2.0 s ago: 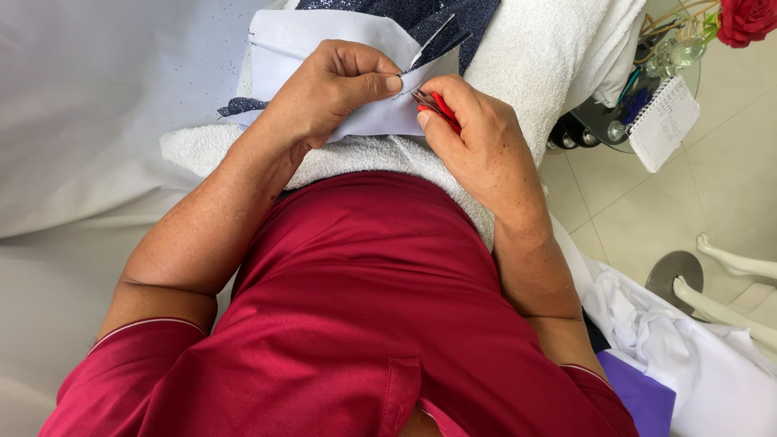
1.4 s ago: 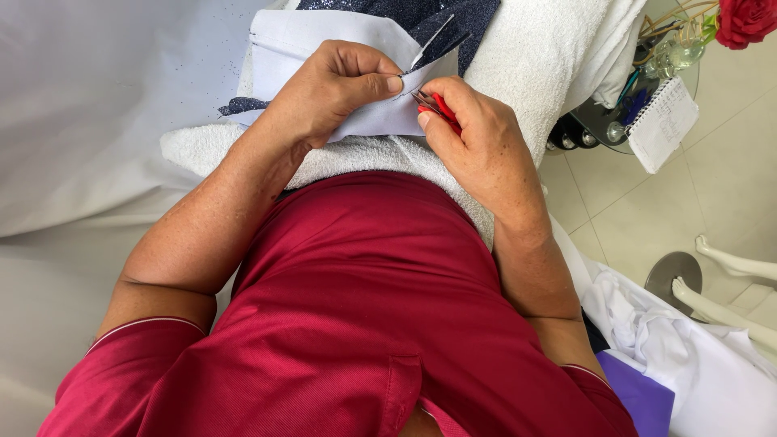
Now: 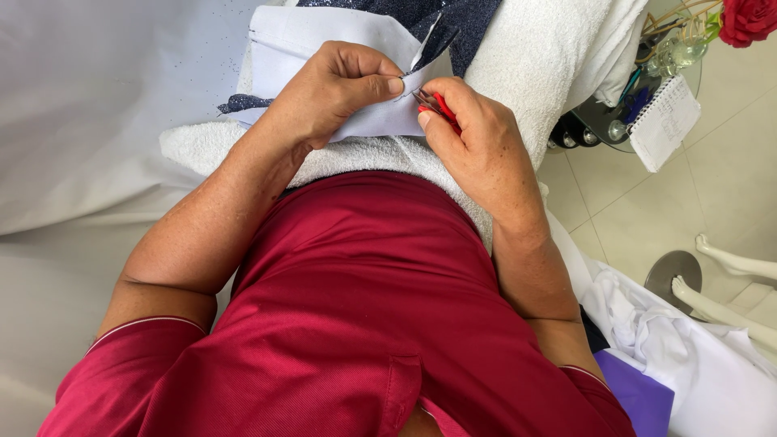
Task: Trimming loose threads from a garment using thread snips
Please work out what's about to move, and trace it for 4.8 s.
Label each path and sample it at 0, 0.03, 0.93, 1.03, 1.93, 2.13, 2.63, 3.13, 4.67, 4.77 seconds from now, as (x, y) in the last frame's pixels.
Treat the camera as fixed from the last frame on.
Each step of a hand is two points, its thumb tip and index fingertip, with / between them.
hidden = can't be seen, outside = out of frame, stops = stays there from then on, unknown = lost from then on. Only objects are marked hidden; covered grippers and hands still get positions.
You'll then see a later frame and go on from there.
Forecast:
red thread snips: (441, 109) (441, 109) (441, 110) (440, 112) (424, 112) (421, 110) (469, 111) (439, 120) hidden (510, 19)
right hand: (428, 114)/(426, 101) (427, 115)/(427, 102) (425, 117)/(423, 108) (425, 117)/(425, 105) (416, 118)/(420, 60) (415, 116)/(418, 59) (444, 104)/(449, 108) (420, 103)/(416, 94) unknown

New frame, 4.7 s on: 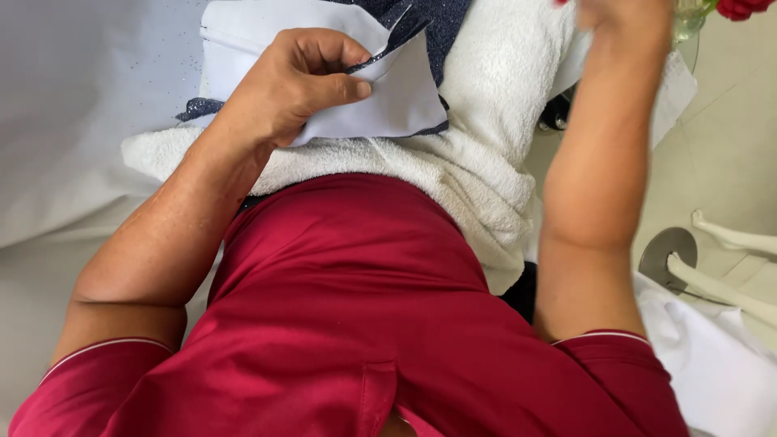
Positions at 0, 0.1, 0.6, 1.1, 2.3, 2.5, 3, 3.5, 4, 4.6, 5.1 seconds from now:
navy glitter garment with white lining: (368, 32) (372, 29) (375, 38) (362, 43) (346, 40) (353, 48) (357, 45) (353, 46) (356, 49) stops
red thread snips: hidden (486, 1) (480, 72) hidden (496, 120) (469, 107) (503, 94) (427, 125) stops
left hand: (371, 88)/(377, 78) (371, 89)/(380, 78) (331, 80)/(347, 60) (322, 79)/(333, 72) (400, 76)/(404, 76) (399, 93)/(401, 101) (398, 105)/(399, 104) (403, 103)/(398, 104) (412, 107)/(403, 95) stops

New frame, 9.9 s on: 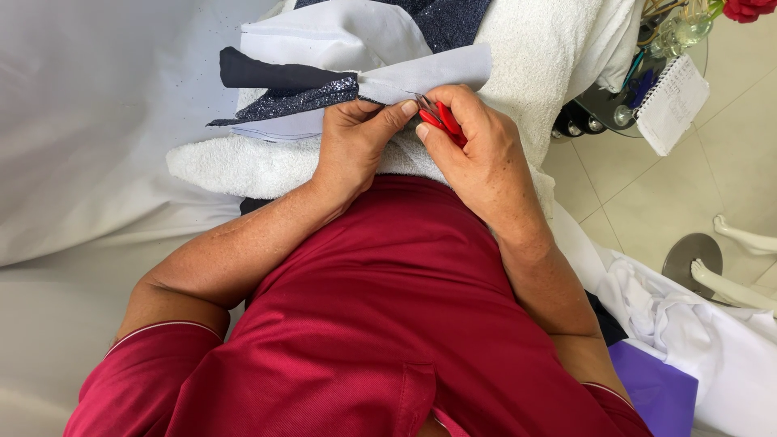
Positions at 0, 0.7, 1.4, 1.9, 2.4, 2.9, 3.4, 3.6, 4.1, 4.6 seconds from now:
right hand: (424, 125)/(425, 103) (425, 126)/(425, 106) (421, 128)/(423, 111) (421, 126)/(421, 111) (421, 124)/(419, 110) (440, 108)/(422, 104) stops

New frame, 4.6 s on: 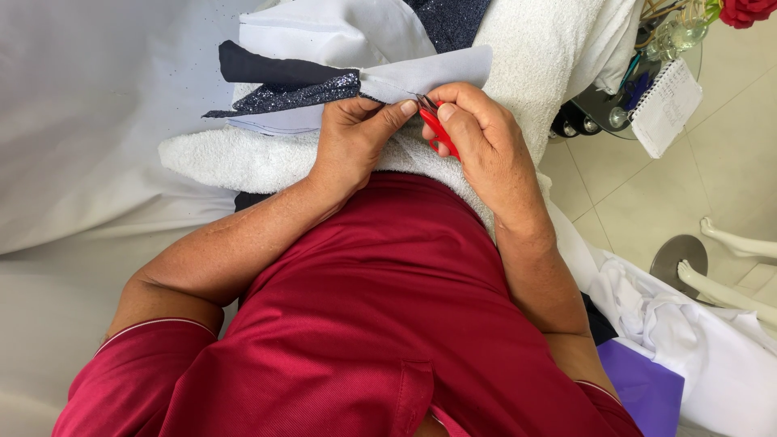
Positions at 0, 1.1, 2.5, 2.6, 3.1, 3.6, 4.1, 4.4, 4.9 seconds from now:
red thread snips: (436, 123) (432, 121) (445, 114) (445, 114) (443, 114) (442, 114) (454, 115) (436, 109) outside
left hand: (419, 105)/(413, 90) (415, 108)/(416, 110) (415, 109)/(418, 105) (415, 109)/(418, 105) (416, 110)/(419, 105) (415, 110)/(417, 105) (417, 107)/(377, 140) (415, 105)/(373, 137) (409, 100)/(395, 122)
right hand: (441, 108)/(421, 108) (443, 111)/(424, 110) (430, 116)/(430, 114) (429, 116)/(428, 113) (428, 115)/(430, 114) (429, 117)/(428, 116) (432, 109)/(430, 98) (435, 98)/(428, 103) outside

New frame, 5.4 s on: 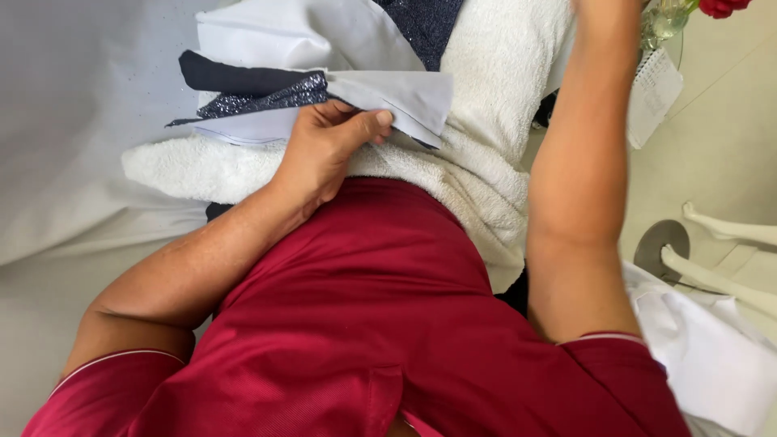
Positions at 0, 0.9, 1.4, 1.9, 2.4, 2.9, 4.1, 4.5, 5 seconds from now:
navy glitter garment with white lining: (340, 55) (359, 43) (352, 53) stops
left hand: (391, 115)/(381, 118) (413, 108)/(408, 115) (403, 111)/(403, 117) (399, 119)/(406, 109) stops
right hand: outside/(526, 19) (372, 215)/(322, 196) (421, 138)/(415, 122) (415, 147)/(411, 123) (414, 144)/(416, 124) stops

